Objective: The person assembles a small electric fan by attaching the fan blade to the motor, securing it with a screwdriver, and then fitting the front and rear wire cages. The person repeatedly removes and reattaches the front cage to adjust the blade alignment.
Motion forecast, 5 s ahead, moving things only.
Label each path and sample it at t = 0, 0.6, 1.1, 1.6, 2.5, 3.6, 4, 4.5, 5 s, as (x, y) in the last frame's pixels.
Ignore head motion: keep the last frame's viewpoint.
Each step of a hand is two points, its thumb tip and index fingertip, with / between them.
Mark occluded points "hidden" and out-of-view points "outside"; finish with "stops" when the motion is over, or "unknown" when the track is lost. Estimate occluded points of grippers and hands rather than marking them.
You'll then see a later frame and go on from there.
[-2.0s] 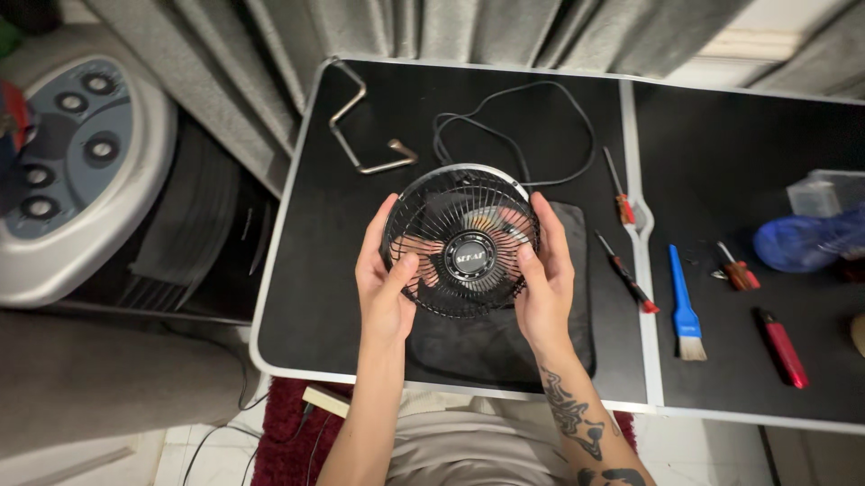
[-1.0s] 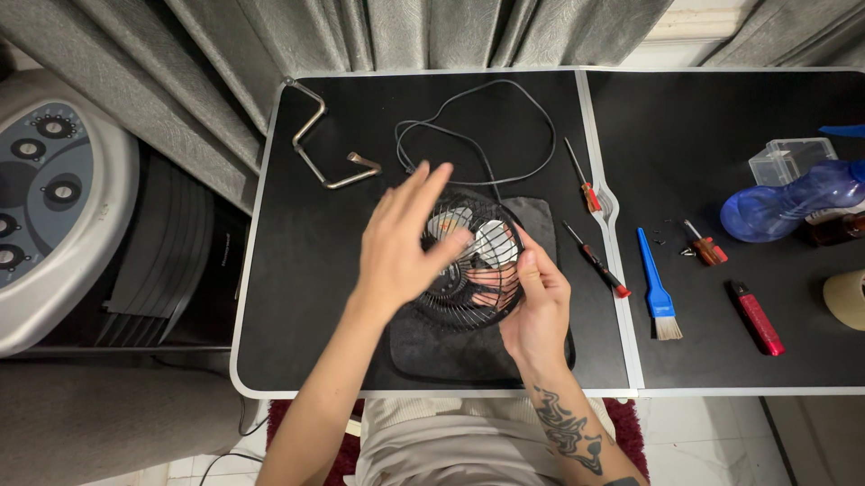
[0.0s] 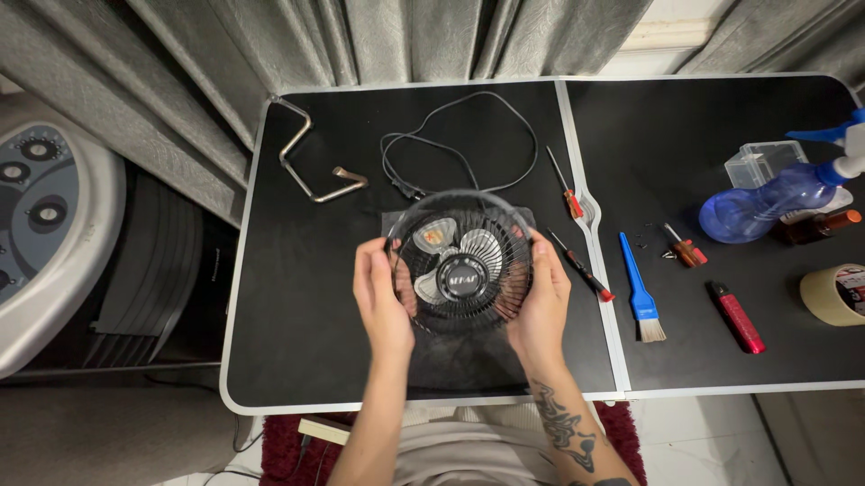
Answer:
black wire front fan cage with logo cap: (459, 265) (469, 239) (467, 273) (465, 331) (506, 301) (530, 293) (527, 298) (533, 295) (542, 289)
rear fan cage with motor, blades and cord: (457, 257) (461, 233) (457, 253) (452, 249) (452, 249) (470, 280) (469, 281) (477, 280) (480, 280)
left hand: (383, 251)/(397, 242) (418, 293)/(444, 277) (377, 290)/(422, 281) (443, 329)/(409, 282) (390, 282)/(391, 257) (427, 262)/(435, 249) (426, 254)/(439, 244) (429, 274)/(432, 258) (440, 298)/(430, 270)
right hand: (543, 249)/(521, 234) (543, 235)/(519, 216) (536, 252)/(510, 238) (515, 304)/(512, 278) (536, 290)/(553, 250) (566, 282)/(557, 256) (563, 288)/(553, 263) (570, 286)/(551, 265) (582, 280)/(549, 266)

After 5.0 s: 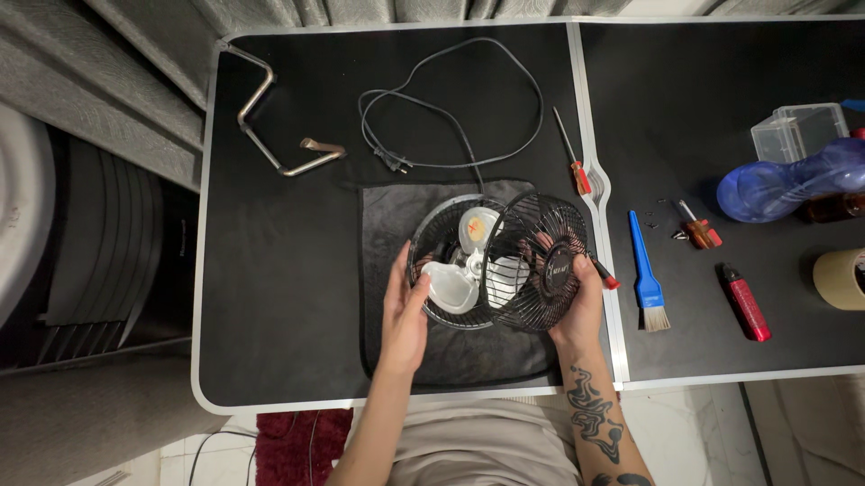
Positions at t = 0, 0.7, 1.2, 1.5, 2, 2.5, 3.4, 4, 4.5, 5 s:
black wire front fan cage with logo cap: (538, 262) (565, 263) (560, 262) (550, 269) (546, 270) (539, 271) (542, 268) (473, 261) (470, 263) (468, 270)
rear fan cage with motor, blades and cord: (468, 261) (416, 259) (371, 260) (375, 273) (359, 276) (362, 279) (451, 250) (460, 251) (462, 253) (456, 260)
left hand: (424, 276)/(414, 242) (361, 256)/(383, 240) (357, 260)/(384, 244) (360, 276)/(392, 250) (354, 274)/(384, 242) (355, 276)/(384, 248) (380, 273)/(378, 238) (389, 279)/(392, 243) (395, 280)/(395, 250) (391, 269)/(394, 238)
right hand: (583, 254)/(547, 234) (600, 259)/(559, 233) (596, 259)/(554, 239) (588, 264)/(548, 243) (588, 266)/(545, 248) (581, 267)/(540, 248) (584, 271)/(566, 241) (508, 255)/(530, 215) (502, 257)/(526, 220) (497, 264)/(526, 222)

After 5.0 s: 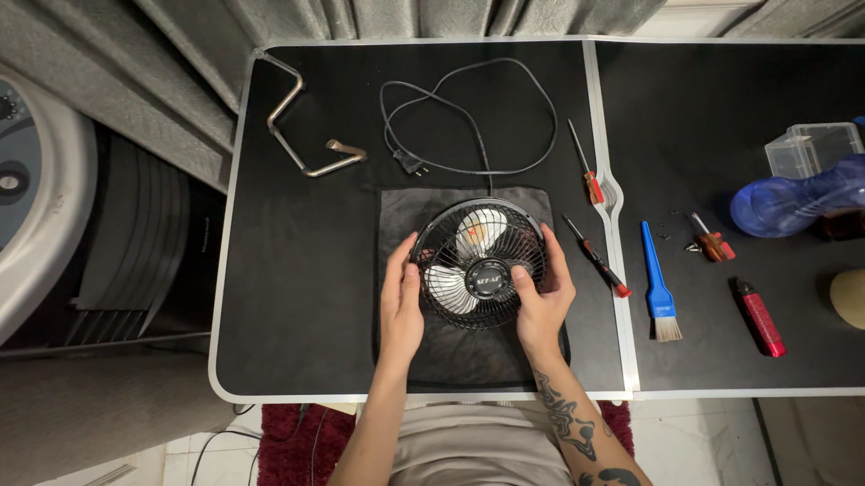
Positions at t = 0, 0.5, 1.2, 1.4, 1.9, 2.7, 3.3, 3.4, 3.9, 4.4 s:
black wire front fan cage with logo cap: (484, 270) (472, 269) (471, 268) (471, 266) (469, 271) (472, 294) (466, 298) (467, 299) stops
rear fan cage with motor, blades and cord: (474, 258) (470, 259) (470, 257) (469, 256) (469, 261) (470, 283) stops
left hand: (410, 266)/(414, 237) (449, 275)/(412, 223) (450, 262)/(422, 218) (450, 262)/(420, 217) (445, 265)/(415, 222) (451, 287)/(420, 240) (456, 285)/(432, 235) (457, 286)/(434, 235) stops
right hand: (513, 265)/(542, 226) (498, 270)/(535, 228) (495, 269)/(534, 228) (495, 268)/(532, 229) (496, 268)/(530, 229) (495, 295)/(528, 254) (488, 303)/(527, 259) (491, 304)/(528, 260) stops

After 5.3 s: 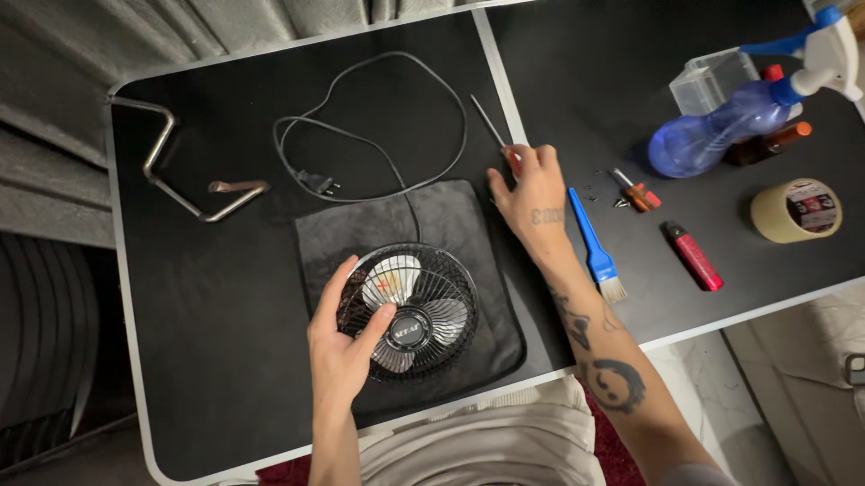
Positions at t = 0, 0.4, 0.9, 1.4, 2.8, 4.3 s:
black wire front fan cage with logo cap: (408, 319) (406, 315) (407, 317) (410, 317) (408, 316) (378, 310)
rear fan cage with motor, blades and cord: (407, 308) (405, 305) (407, 307) (410, 306) (406, 306) (378, 302)
long screwdriver with red-orange handle: (501, 143) (518, 143) (697, 192) (675, 200) (532, 233) (463, 262)
left hand: (391, 305)/(357, 259) (389, 304)/(357, 259) (389, 305)/(357, 260) (391, 304)/(359, 260) (391, 304)/(353, 257) (376, 334)/(346, 304)
right hand: (494, 172)/(515, 148) (523, 154)/(535, 152) (732, 195)/(724, 190) (707, 197)/(697, 198) (576, 226)/(556, 227) (511, 245)/(490, 241)

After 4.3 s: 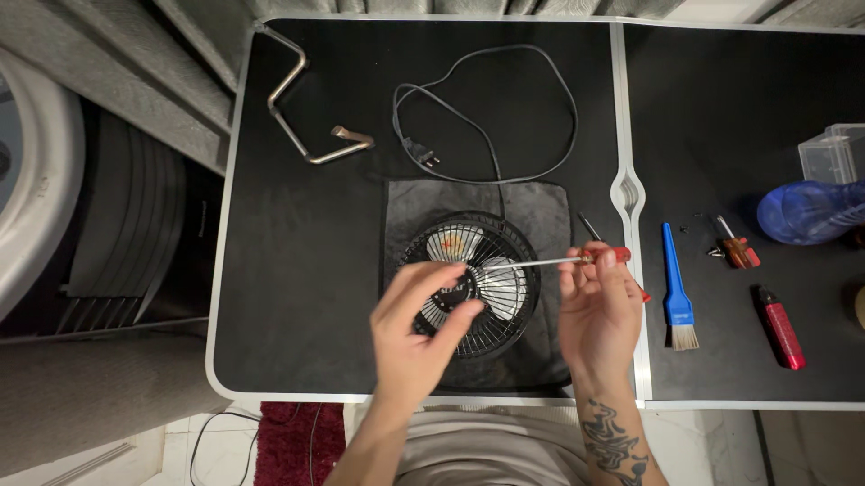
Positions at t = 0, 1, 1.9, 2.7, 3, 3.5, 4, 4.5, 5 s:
black wire front fan cage with logo cap: (462, 286) (462, 286) (462, 286) (462, 286) (462, 286) (462, 286) (462, 286) (470, 296) (482, 292)
rear fan cage with motor, blades and cord: (465, 279) (465, 279) (465, 279) (465, 279) (465, 279) (465, 279) (465, 279) (473, 289) (483, 285)
long screwdriver with red-orange handle: (562, 261) (563, 276) (574, 277) (574, 283) (571, 279) (560, 276) (563, 274) (586, 258) (560, 245)
left hand: (473, 302)/(457, 265) (473, 290)/(472, 279) (476, 282)/(478, 270) (480, 279)/(479, 265) (480, 280)/(482, 267) (483, 285)/(483, 266) (461, 273)/(455, 250) (464, 287)/(428, 232) (478, 287)/(438, 229)
right hand: (615, 257)/(591, 249) (617, 274)/(593, 264) (629, 280)/(610, 264) (618, 286)/(602, 275) (615, 278)/(599, 271) (601, 274)/(582, 271) (610, 274)/(590, 272) (630, 264)/(614, 260) (596, 252)/(581, 250)

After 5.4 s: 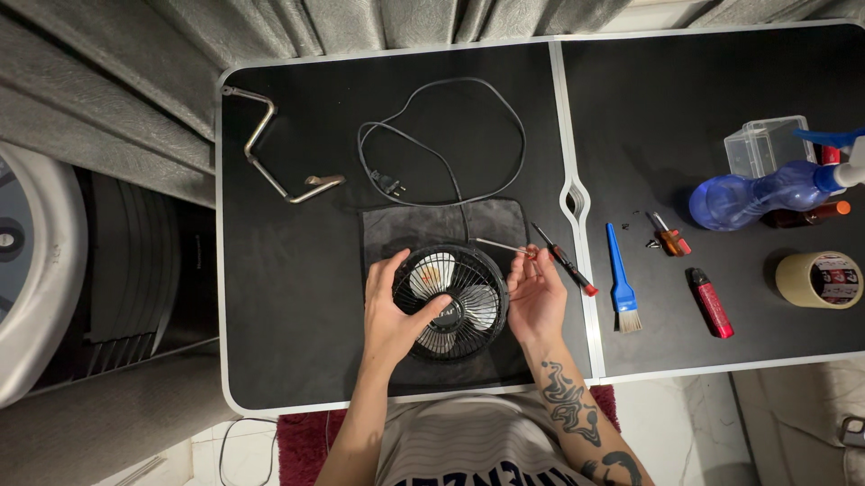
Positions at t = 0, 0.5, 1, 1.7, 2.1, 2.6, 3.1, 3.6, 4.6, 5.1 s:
long screwdriver with red-orange handle: (514, 248) (512, 251) (515, 253) (547, 264) (542, 262) (541, 262) (541, 263) (539, 263) (528, 262) (525, 248)
right hand: (545, 253)/(531, 251) (546, 253)/(532, 251) (554, 256)/(542, 254) (567, 267)/(566, 260) (555, 265)/(560, 257) (553, 265)/(558, 258) (553, 266)/(557, 257) (551, 266)/(556, 258) (536, 265)/(542, 255) (529, 251)/(541, 232)

